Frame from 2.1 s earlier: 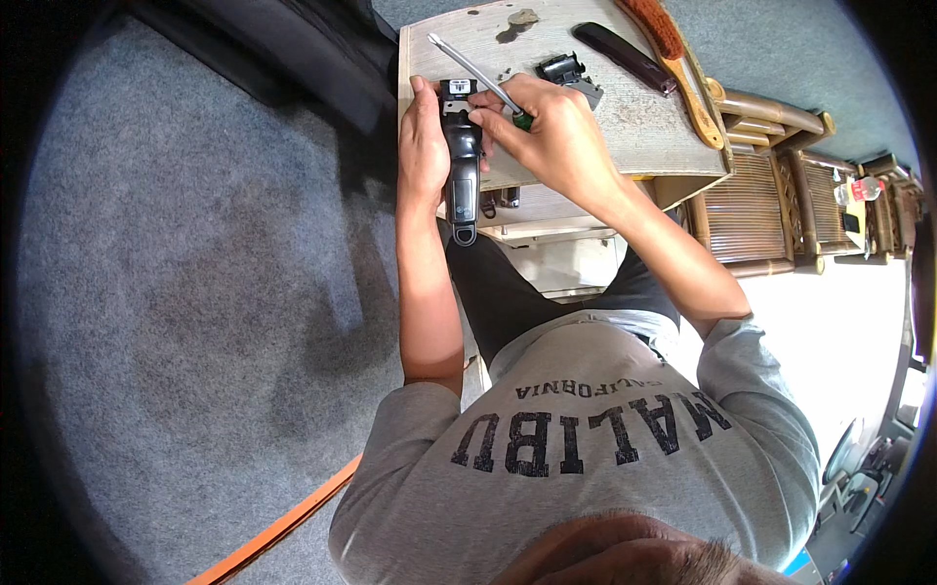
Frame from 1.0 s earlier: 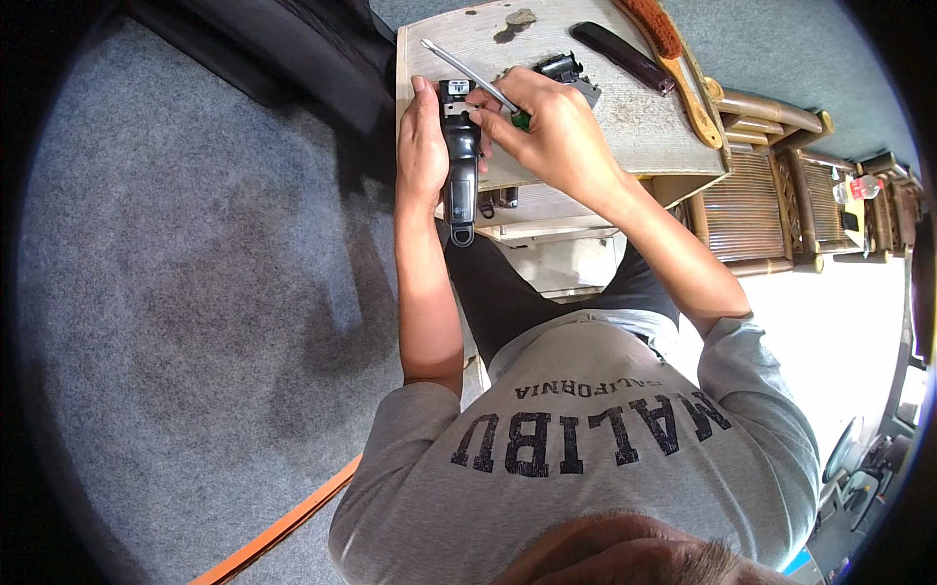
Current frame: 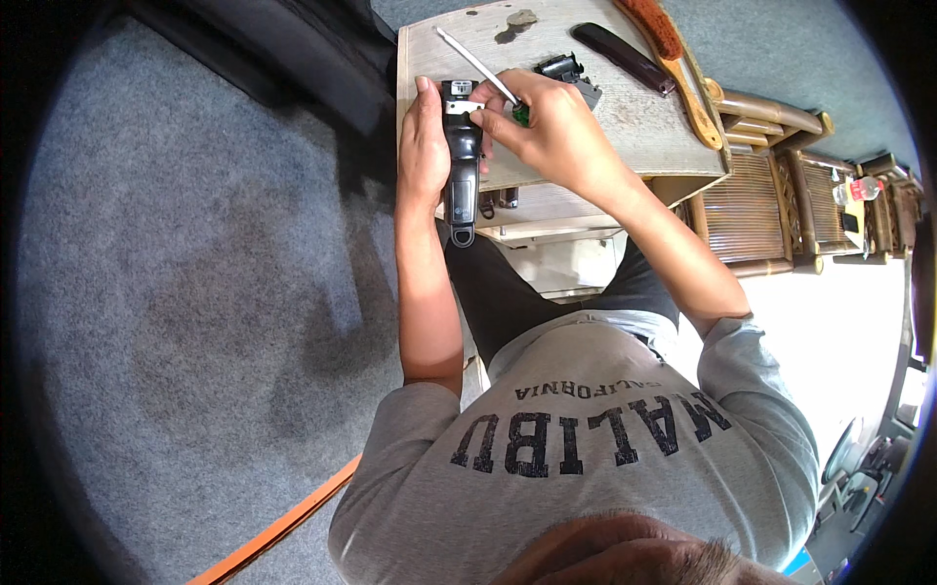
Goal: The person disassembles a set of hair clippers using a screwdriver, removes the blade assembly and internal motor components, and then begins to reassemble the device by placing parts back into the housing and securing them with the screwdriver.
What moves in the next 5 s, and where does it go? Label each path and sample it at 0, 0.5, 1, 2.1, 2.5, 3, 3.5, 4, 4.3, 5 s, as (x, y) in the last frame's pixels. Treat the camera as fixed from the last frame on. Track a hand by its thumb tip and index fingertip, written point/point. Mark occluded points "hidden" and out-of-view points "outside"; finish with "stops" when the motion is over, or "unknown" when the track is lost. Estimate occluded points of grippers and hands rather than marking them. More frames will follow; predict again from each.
black hair clipper body: (463, 156) (464, 160) (462, 158) (491, 154) (495, 154) (492, 155) (491, 157) (483, 156) (467, 167) (463, 171)
green-handled screwdriver: (515, 104) (501, 110) (524, 105) (524, 98) (514, 104) (514, 96) (517, 98) (527, 98) (539, 93) (538, 101)
left hand: (416, 78)/(482, 102) (426, 79)/(474, 95) (411, 86)/(466, 106) (450, 90)/(478, 93) (452, 94)/(476, 92) (441, 93)/(475, 99) (439, 93)/(472, 98) (430, 93)/(476, 97) (439, 87)/(467, 103) (429, 94)/(488, 97)
right hand: (484, 119)/(488, 103) (483, 122)/(493, 106) (491, 112)/(500, 98) (495, 108)/(494, 95) (475, 122)/(504, 102) (471, 118)/(509, 102) (470, 115)/(502, 101) (473, 110)/(494, 93) (481, 112)/(493, 102) (480, 127)/(496, 111)

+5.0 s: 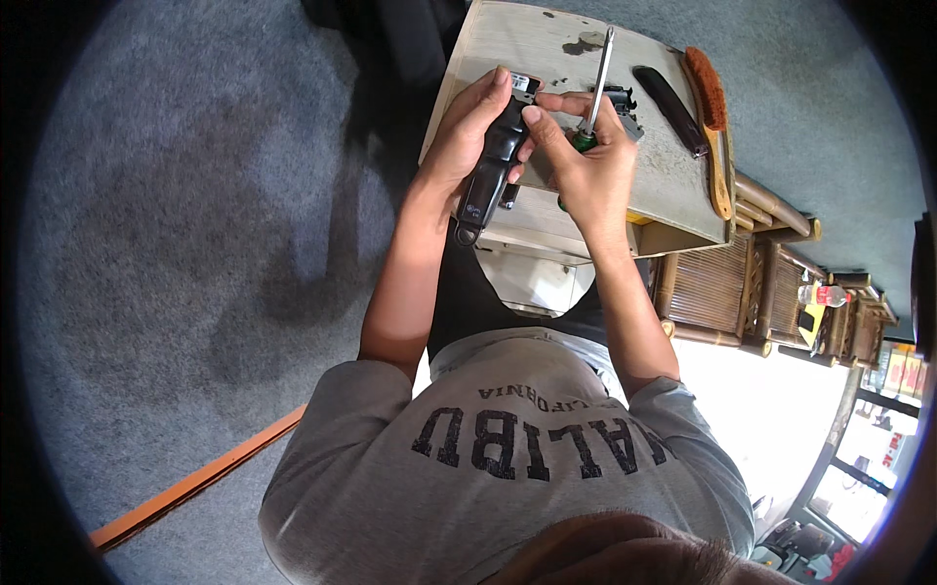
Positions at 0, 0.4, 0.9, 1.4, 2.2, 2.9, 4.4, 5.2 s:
black hair clipper body: (496, 155) (491, 157) (472, 160) (482, 140) (488, 141) (489, 146) (501, 152) (505, 152)
green-handled screwdriver: (591, 118) (590, 121) (588, 127) (652, 136) (624, 140) (601, 113) (595, 101) (594, 116)
small black plastic lever: hidden hidden hidden (583, 145) (575, 144) (533, 112) (533, 112) (542, 122)
left hand: (500, 69)/(546, 96) (494, 69)/(541, 97) (470, 74)/(530, 93) (481, 47)/(524, 71) (493, 52)/(526, 78) (506, 59)/(543, 95) (530, 75)/(541, 98) (547, 99)/(554, 105)
right hand: (528, 120)/(547, 111) (530, 111)/(543, 114) (548, 107)/(548, 121) (647, 101)/(615, 107) (592, 150)/(603, 132) (558, 121)/(563, 94) (549, 111)/(555, 99) (550, 118)/(551, 127)

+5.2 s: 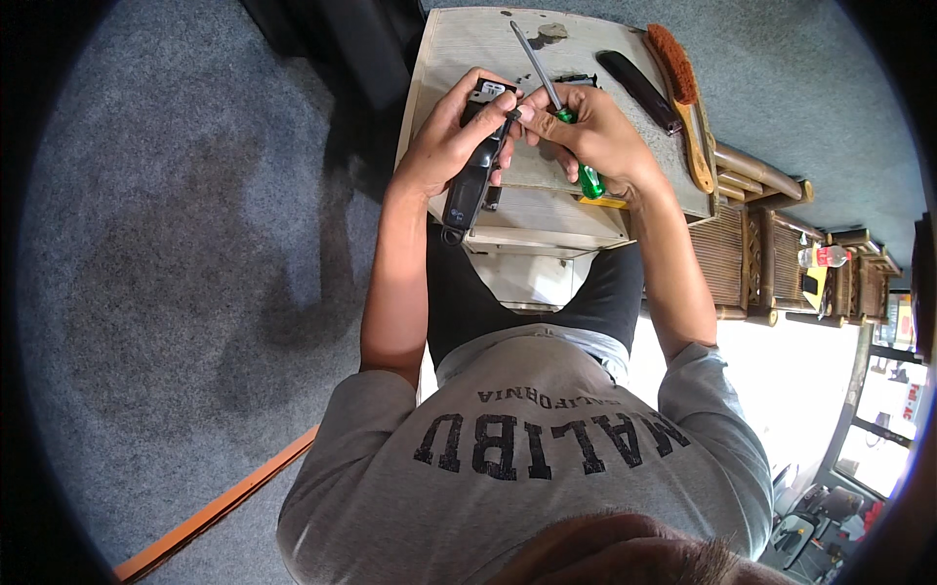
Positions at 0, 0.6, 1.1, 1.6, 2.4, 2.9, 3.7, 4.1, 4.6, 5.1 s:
green-handled screwdriver: (559, 108) (563, 104) (562, 106) (556, 126) (559, 122) (562, 115) (645, 103) (630, 119) (621, 120) (616, 119)
left hand: (509, 99)/(518, 103) (516, 127)/(516, 107) (515, 129)/(517, 106) (523, 130)/(520, 106) (520, 131)/(519, 110) (514, 123)/(519, 106) (502, 113)/(513, 97) stops
right hand: (516, 116)/(519, 126) (518, 115)/(523, 119) (519, 115)/(528, 112) (522, 116)/(523, 139) (520, 120)/(523, 138) (523, 114)/(522, 131) (619, 98)/(627, 96) (609, 118)/(618, 113) (597, 121)/(607, 112) (594, 113)/(604, 104)

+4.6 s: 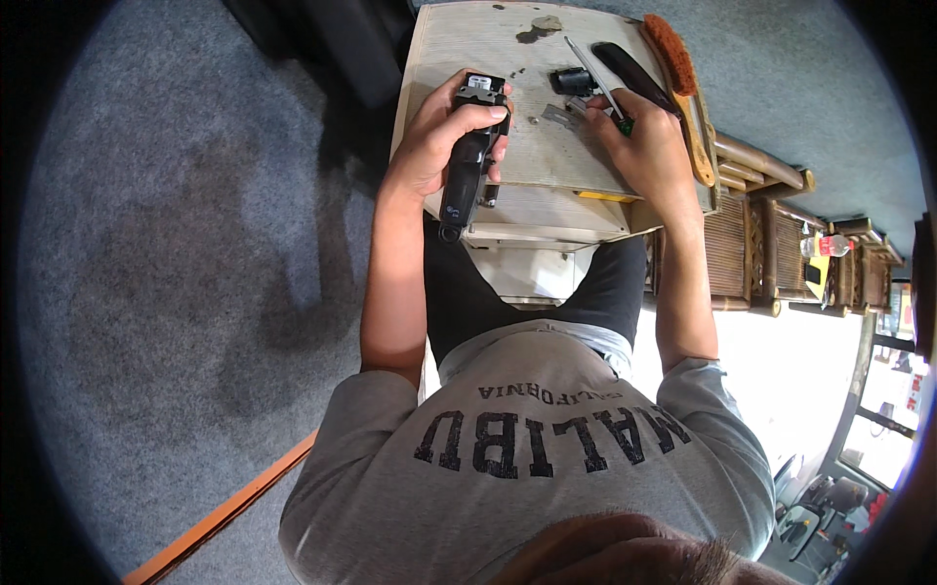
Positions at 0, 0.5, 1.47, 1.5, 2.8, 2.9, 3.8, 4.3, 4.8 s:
green-handled screwdriver: (618, 113) (613, 112) (645, 106) (643, 106) (645, 108) (644, 106) (616, 96) stops
small flat gray cutter blade: (559, 116) (559, 116) (559, 116) (559, 116) (559, 116) (559, 116) (559, 116) (558, 114) (569, 92)
right hand: (593, 115)/(603, 105) (590, 106)/(600, 97) (621, 103)/(629, 98) (621, 104)/(630, 98) (638, 111)/(639, 83) (641, 110)/(636, 81) (594, 118)/(607, 93) (569, 125)/(573, 104) (560, 102)/(574, 89)

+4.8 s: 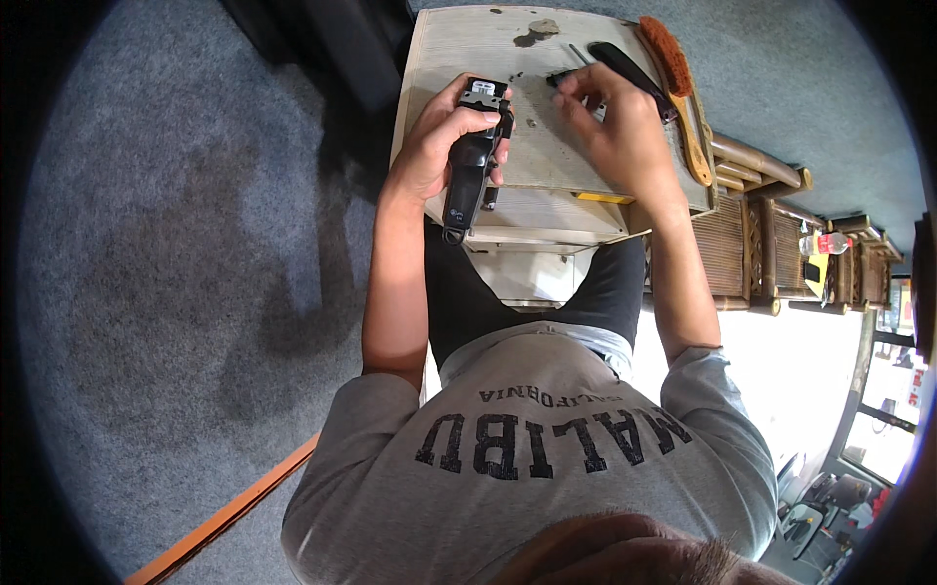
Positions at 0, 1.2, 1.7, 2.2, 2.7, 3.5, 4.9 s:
small flat gray cutter blade: (567, 94) (489, 89) stops
large silver toothed clipper blade: (585, 111) (585, 111) (585, 111) (585, 111) (585, 111) (585, 111) (575, 68)
left hand: (491, 115)/(509, 99) (491, 94)/(504, 98) (485, 88)/(498, 103) stops
right hand: (558, 104)/(572, 90) (505, 89)/(504, 76) (514, 96)/(526, 98) (605, 70)/(607, 69) (600, 107)/(605, 96) (587, 120)/(604, 100) (593, 55)/(557, 45)

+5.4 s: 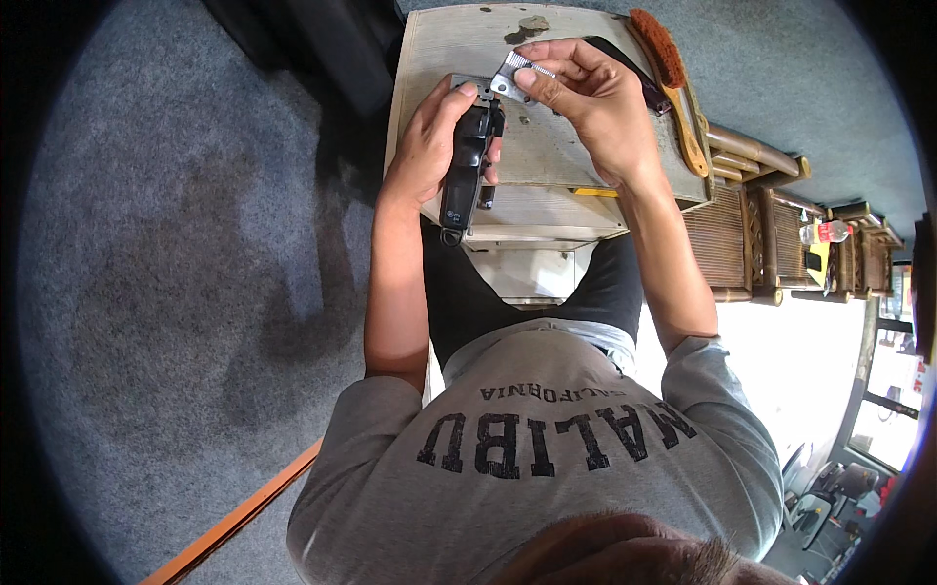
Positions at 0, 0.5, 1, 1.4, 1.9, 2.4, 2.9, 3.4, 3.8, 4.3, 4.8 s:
large silver toothed clipper blade: (520, 78) (517, 62) (514, 59) (513, 63) (494, 67) (476, 75) (481, 66) (519, 49) (529, 52) (520, 60) (530, 85)
left hand: (472, 87)/(489, 100) (474, 78)/(493, 98) (479, 84)/(498, 96) (481, 93)/(493, 96) (444, 76)/(492, 101) (453, 72)/(499, 101) (451, 72)/(487, 100) (479, 85)/(491, 98) (479, 86)/(484, 97) (469, 86)/(476, 97) (467, 89)/(474, 98)
right hand: (524, 79)/(518, 48) (523, 70)/(516, 42) (517, 65)/(512, 35) (519, 67)/(512, 37) (493, 77)/(484, 46) (478, 87)/(468, 60) (487, 65)/(481, 36) (549, 46)/(521, 34) (549, 50)/(526, 45) (534, 54)/(515, 55) (472, 91)/(490, 99)

